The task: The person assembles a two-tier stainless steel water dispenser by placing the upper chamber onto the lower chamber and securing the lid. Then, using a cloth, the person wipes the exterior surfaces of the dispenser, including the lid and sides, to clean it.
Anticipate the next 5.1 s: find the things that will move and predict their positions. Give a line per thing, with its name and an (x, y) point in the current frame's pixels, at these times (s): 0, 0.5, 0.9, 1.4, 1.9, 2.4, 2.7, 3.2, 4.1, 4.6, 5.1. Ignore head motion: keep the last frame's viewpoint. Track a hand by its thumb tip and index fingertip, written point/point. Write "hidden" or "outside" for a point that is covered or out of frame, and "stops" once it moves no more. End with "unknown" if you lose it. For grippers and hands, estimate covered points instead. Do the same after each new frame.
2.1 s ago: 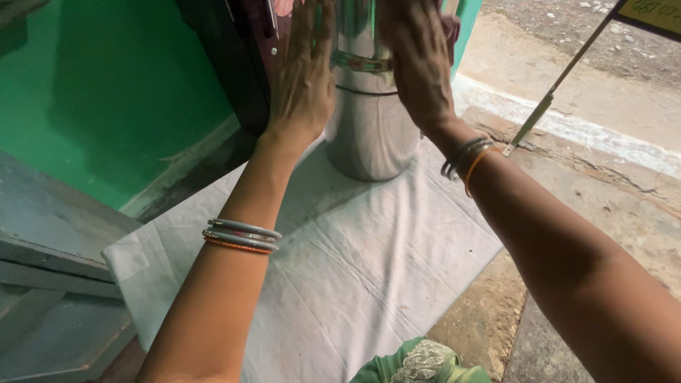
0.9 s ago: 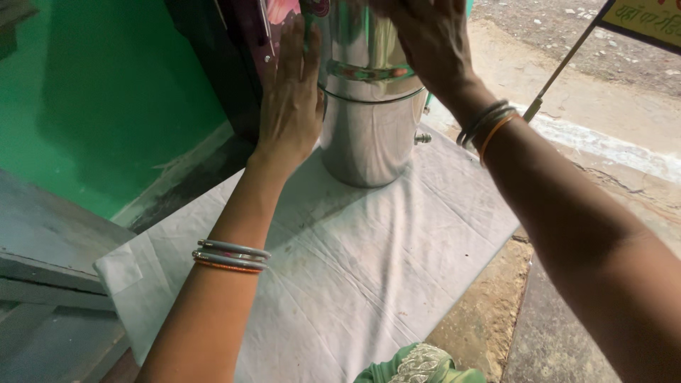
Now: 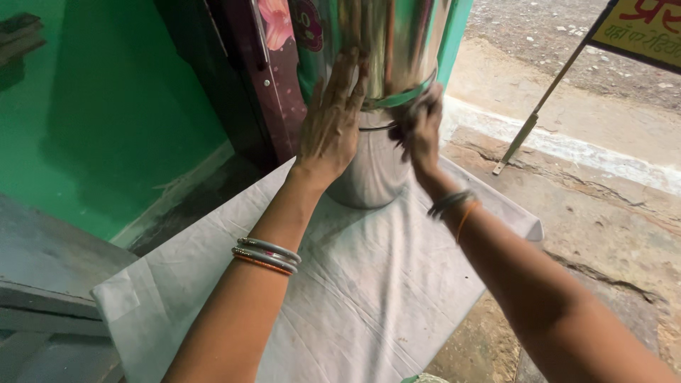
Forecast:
small maroon wiping cloth: (415, 117) (433, 27) (429, 111) (419, 110) (424, 81) (428, 110) (433, 41) (409, 142) (445, 64) (411, 152) (424, 74)
left hand: (344, 111)/(366, 58) (342, 113)/(366, 58) (345, 111)/(370, 66) (341, 110)/(362, 64) (336, 114)/(357, 64) (335, 115)/(356, 66) (332, 116)/(357, 65) (333, 118)/(355, 68) (336, 119)/(359, 68) (340, 124)/(361, 74) (327, 131)/(343, 83)
right hand: (420, 103)/(435, 81) (453, 6)/outside (447, 83)/(421, 96) (430, 95)/(447, 78) (434, 85)/(451, 66) (447, 82)/(431, 82) (447, 15)/outside (408, 146)/(431, 121) (457, 18)/(432, 50) (435, 120)/(418, 122) (415, 79)/(441, 49)

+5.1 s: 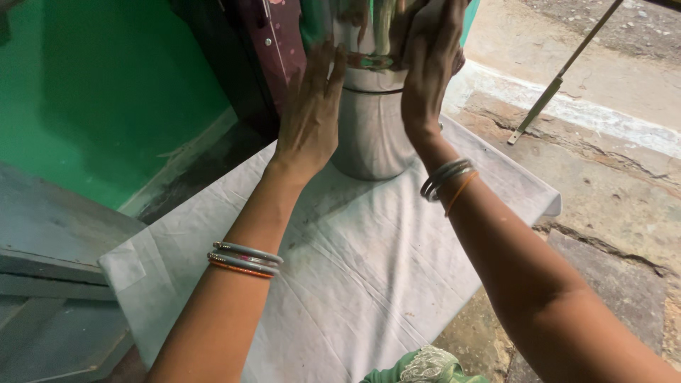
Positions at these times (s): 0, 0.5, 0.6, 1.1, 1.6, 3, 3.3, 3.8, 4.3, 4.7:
small maroon wiping cloth: (431, 37) (380, 34) (378, 29) (377, 113) (371, 53) (375, 95) (429, 43) (434, 60) (436, 64) (404, 147)
left hand: (323, 103)/(341, 48) (311, 109)/(320, 54) (308, 106)/(314, 53) (299, 110)/(302, 58) (298, 104)/(296, 47) (307, 99)/(304, 46) (332, 90)/(321, 31) (361, 83)/(320, 20) (371, 77)/(303, 23) (374, 80)/(310, 22)
right hand: (420, 43)/(451, 8) (376, 54)/(367, 14) (373, 47)/(359, 8) (387, 128)/(357, 122) (359, 58)/(335, 14) (381, 112)/(351, 106) (426, 40)/outside (437, 49)/(460, 21) (457, 35)/(421, 53) (435, 118)/(411, 111)

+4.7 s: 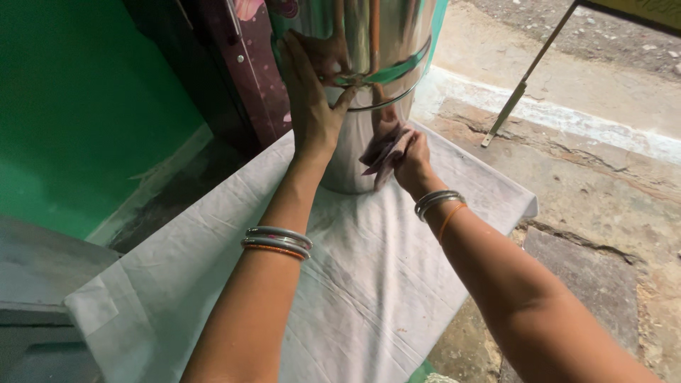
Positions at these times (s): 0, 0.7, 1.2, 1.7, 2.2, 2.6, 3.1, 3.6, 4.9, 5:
two-tier stainless steel water dispenser: (355, 94) (355, 94) (355, 94) (355, 94) (355, 94) (355, 94) (366, 94) (371, 95) (374, 108) (374, 109)
small maroon wiping cloth: (390, 155) (405, 138) (427, 61) (419, 107) (439, 69) (437, 66) (444, 38) (440, 52) (445, 87) (443, 90)
left hand: (358, 91)/(290, 36) (358, 93)/(292, 41) (363, 108)/(318, 60) (392, 144)/(368, 88) (378, 111)/(336, 67) (372, 94)/(312, 60) (363, 86)/(296, 36) (349, 60)/(313, 36) (333, 70)/(309, 46) (334, 73)/(311, 52)
right hand: (419, 126)/(395, 119) (419, 103)/(402, 115) (428, 72)/(445, 40) (424, 100)/(427, 77) (449, 29)/(440, 23) (443, 33)/(441, 37) outside (456, 2)/outside (460, 44)/(449, 54) (460, 49)/(451, 58)

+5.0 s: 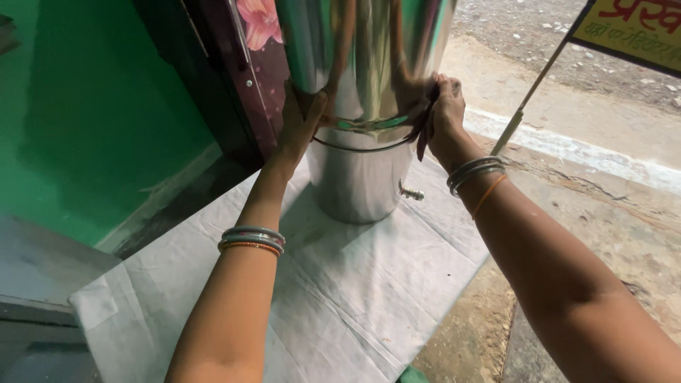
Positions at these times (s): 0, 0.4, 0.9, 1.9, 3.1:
two-tier stainless steel water dispenser: (364, 129) (372, 140) (388, 150) (418, 180) (419, 181)
small maroon wiping cloth: (430, 114) (444, 127) (466, 144) (510, 125) (507, 163)
left hand: (326, 96)/(307, 75) (330, 102)/(320, 94) (337, 120)/(324, 97) (397, 154)/(352, 103) (418, 237)/(394, 183)
right hand: (445, 77)/(438, 85) (456, 92)/(450, 100) (484, 103)/(477, 112) (531, 100)/(548, 93) (504, 172)/(523, 147)

